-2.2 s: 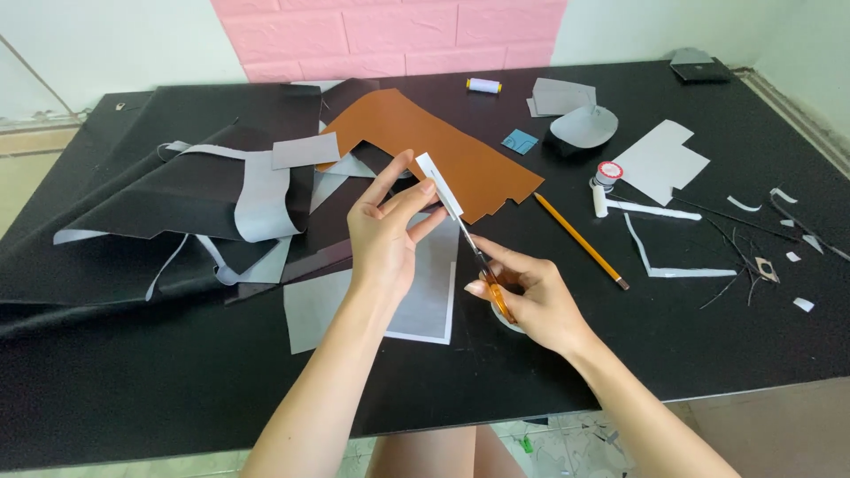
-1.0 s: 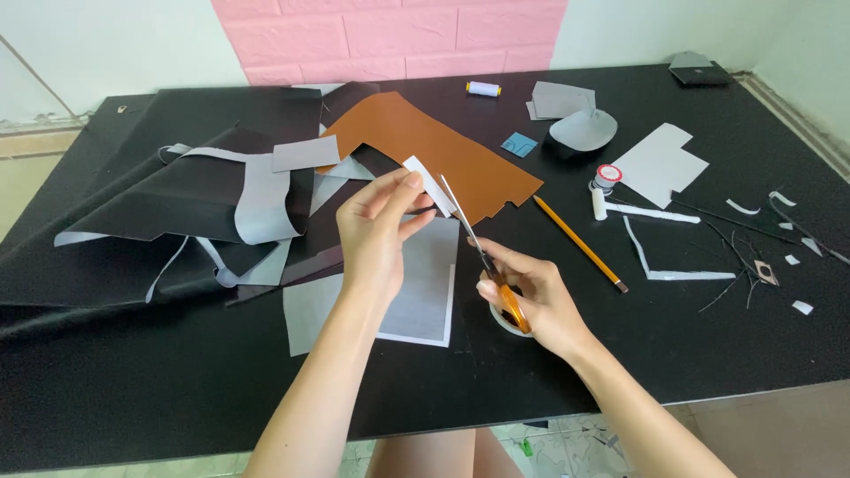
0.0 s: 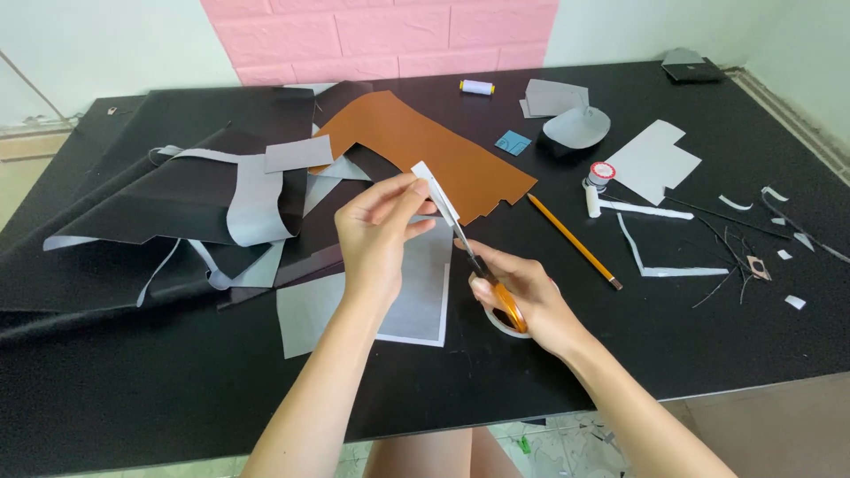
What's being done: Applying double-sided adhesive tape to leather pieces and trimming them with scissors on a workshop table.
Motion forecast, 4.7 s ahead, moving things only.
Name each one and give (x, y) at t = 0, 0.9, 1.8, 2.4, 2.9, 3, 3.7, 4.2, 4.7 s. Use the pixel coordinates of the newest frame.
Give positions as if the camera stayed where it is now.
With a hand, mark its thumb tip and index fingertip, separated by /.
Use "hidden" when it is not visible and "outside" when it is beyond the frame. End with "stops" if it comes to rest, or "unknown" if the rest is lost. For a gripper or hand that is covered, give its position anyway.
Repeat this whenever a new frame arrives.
white double-sided tape strip: (434, 193) (434, 192) (446, 202) (448, 204) (445, 205) (445, 205) (443, 207) (442, 206) (393, 144)
left hand: (427, 184)/(419, 173) (428, 187)/(420, 175) (441, 195)/(432, 182) (445, 195)/(436, 183) (441, 194)/(431, 181) (441, 194)/(431, 179) (440, 198)/(431, 185) (439, 199)/(432, 188) (400, 172)/(375, 138)
right hand: (474, 286)/(459, 244) (482, 293)/(459, 243) (474, 287)/(461, 251) (471, 288)/(468, 246) (466, 289)/(469, 244) (467, 290)/(471, 244) (460, 290)/(470, 247) (458, 284)/(468, 244) (450, 282)/(470, 239)

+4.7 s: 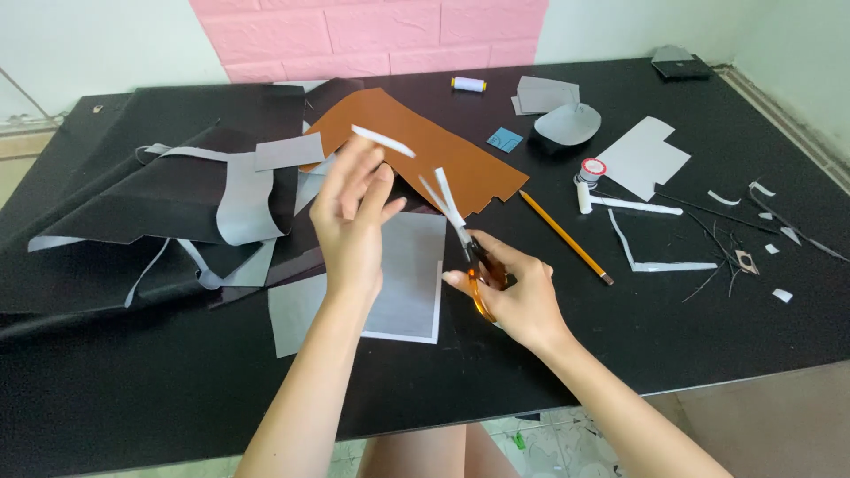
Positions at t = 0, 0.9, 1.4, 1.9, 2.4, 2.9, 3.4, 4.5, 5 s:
orange-handled scissors: (473, 254) (461, 275) (468, 271) (482, 253) (476, 252) (473, 258) (476, 258) (516, 243) (526, 247)
white double-sided tape strip: (382, 141) (411, 173) (371, 204) (95, 378) outside outside hidden hidden (365, 291)
white tape offcut strip: (449, 195) (429, 238) (410, 254) (184, 360) outside outside outside outside outside
left hand: (389, 168)/(364, 135) (402, 225)/(415, 174) (381, 258)/(382, 231) (112, 400)/(80, 375) (3, 471)/outside (11, 474)/outside outside (330, 323)/(286, 212) (349, 280)/(366, 271)
right hand: (442, 278)/(461, 236) (470, 295)/(469, 247) (476, 285)/(475, 240) (481, 271)/(491, 231) (475, 274)/(485, 236) (470, 278)/(483, 240) (467, 280)/(483, 240) (533, 262)/(522, 233) (470, 316)/(409, 324)

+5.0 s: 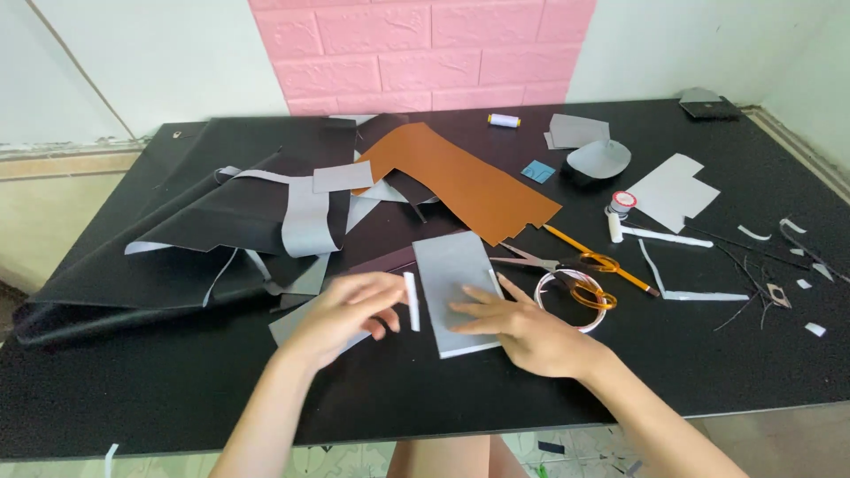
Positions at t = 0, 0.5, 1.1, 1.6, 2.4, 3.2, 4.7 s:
white double-sided tape strip: (412, 301) (432, 313) (437, 323) stops
left hand: (399, 291)/(412, 284) (426, 312)/(434, 310) (440, 334)/(434, 314) (442, 336)/(436, 313) (443, 332)/(436, 309) (442, 335)/(434, 311) (433, 320)/(432, 311)
right hand: (508, 329)/(451, 334) (467, 331)/(453, 317) (464, 341)/(458, 331) (463, 340)/(457, 332) (462, 342)/(452, 342) (476, 346)/(446, 351) (476, 354)/(449, 357)

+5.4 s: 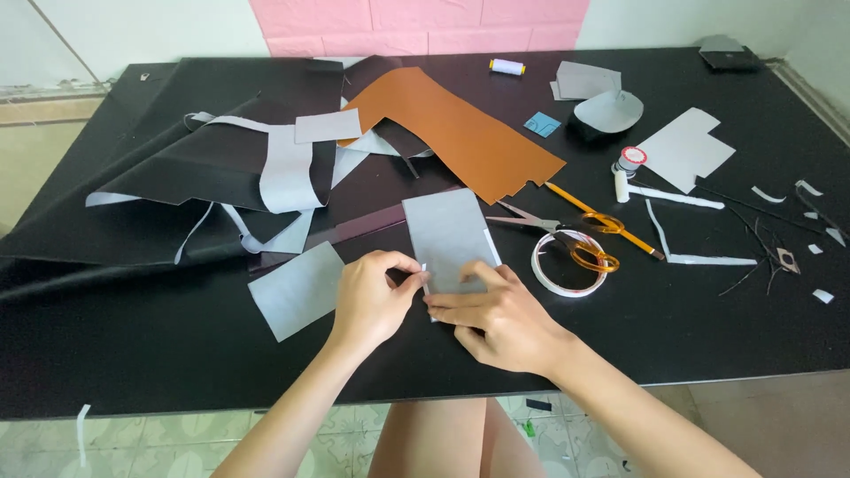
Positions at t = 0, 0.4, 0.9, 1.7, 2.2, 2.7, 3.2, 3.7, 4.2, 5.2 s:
white double-sided tape strip: (428, 289) (428, 290) (425, 286) (401, 292) (401, 292) (401, 292) hidden hidden hidden hidden
long gray leather rectangle: (453, 250) (453, 250) (454, 249) (449, 254) (441, 261) (435, 263) (435, 227) stops
small black leather piece with gray back: (297, 289) (297, 289) (297, 289) (297, 289) (297, 289) (357, 254) (448, 296) (428, 286) stops
left hand: (420, 278)/(421, 269) (419, 275)/(420, 264) (417, 243)/(403, 231) (467, 271)/(450, 206) (391, 183)/(388, 177) (373, 253)/(372, 247) (456, 334)/(452, 275) (415, 257)/(429, 239) (408, 324)/(416, 259) (417, 324)/(416, 254)
right hand: (465, 321)/(433, 322) (464, 322)/(437, 322) (464, 321)/(437, 320) (580, 246)/(561, 227) (528, 240)/(516, 219) (471, 261)/(468, 248) (468, 264)/(464, 246) (444, 322)/(432, 289) (434, 329)/(435, 287) (447, 319)/(436, 280)

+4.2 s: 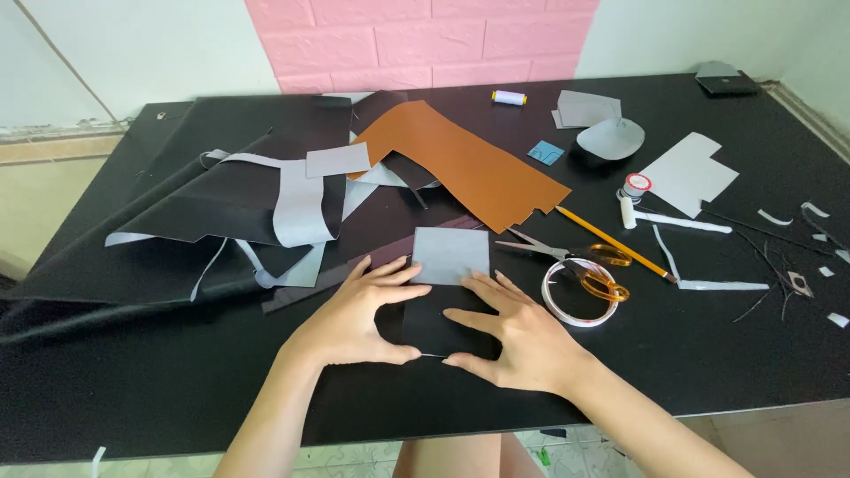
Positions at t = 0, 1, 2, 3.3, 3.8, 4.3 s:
orange-handled scissors: (574, 256) (574, 256) (565, 253) (574, 270) (570, 277) (569, 280)
long gray leather rectangle: (450, 258) (450, 260) (454, 258) (463, 241) stops
small black leather piece with gray back: (441, 320) (442, 322) (457, 318) stops
left hand: (421, 360)/(427, 292) (430, 359)/(426, 287) (433, 348)/(429, 281) (485, 284)/(486, 272) (484, 283)/(484, 283) (481, 288)/(486, 280)
right hand: (448, 364)/(447, 320) (461, 354)/(448, 314) (568, 269)/(554, 247) (619, 284)/(590, 255) (610, 283)/(577, 269) (607, 287)/(580, 267)

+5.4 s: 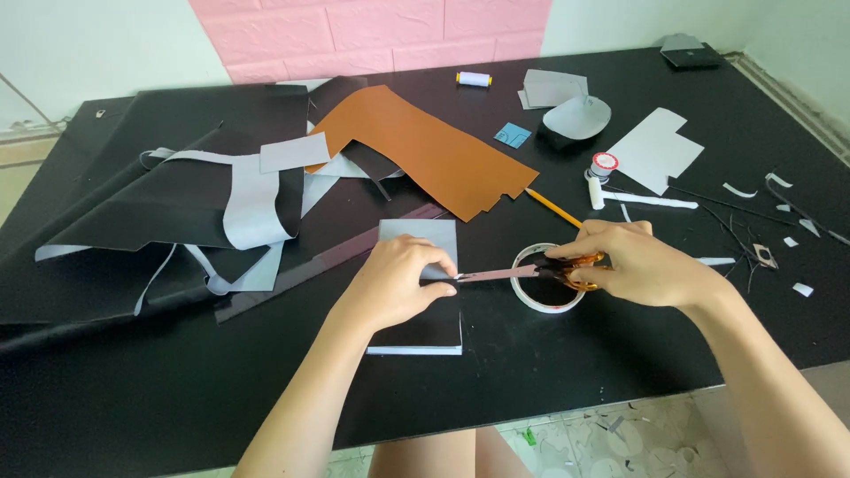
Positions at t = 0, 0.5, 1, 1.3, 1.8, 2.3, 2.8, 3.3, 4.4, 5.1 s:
orange-handled scissors: (537, 270) (536, 269) (531, 270) (526, 269) (528, 274) (527, 275) (528, 277) (528, 278) (539, 259) (546, 240)
long gray leather rectangle: (428, 234) (427, 234) (426, 232) (424, 233) (423, 233) (422, 232) (424, 232) (424, 230) (431, 244) (447, 289)
small black leather piece with gray back: (422, 320) (422, 320) (424, 322) (423, 323) (424, 324) (423, 322) (424, 323) (425, 324) (438, 294) (417, 237)
left hand: (456, 289)/(455, 277) (456, 289)/(455, 274) (455, 289)/(455, 276) (454, 289)/(455, 277) (447, 289)/(451, 276) (446, 289)/(448, 266) (446, 277)/(449, 274) (443, 270)/(448, 270) (417, 279)/(412, 224) (379, 217)/(357, 189)
right hand: (576, 272)/(547, 259) (575, 271)/(547, 254) (569, 274)/(542, 258) (567, 265)/(534, 261) (559, 276)/(531, 273) (555, 281)/(529, 275) (559, 281)/(531, 274) (559, 284)/(524, 277) (566, 274)/(524, 260) (570, 263)/(566, 228)

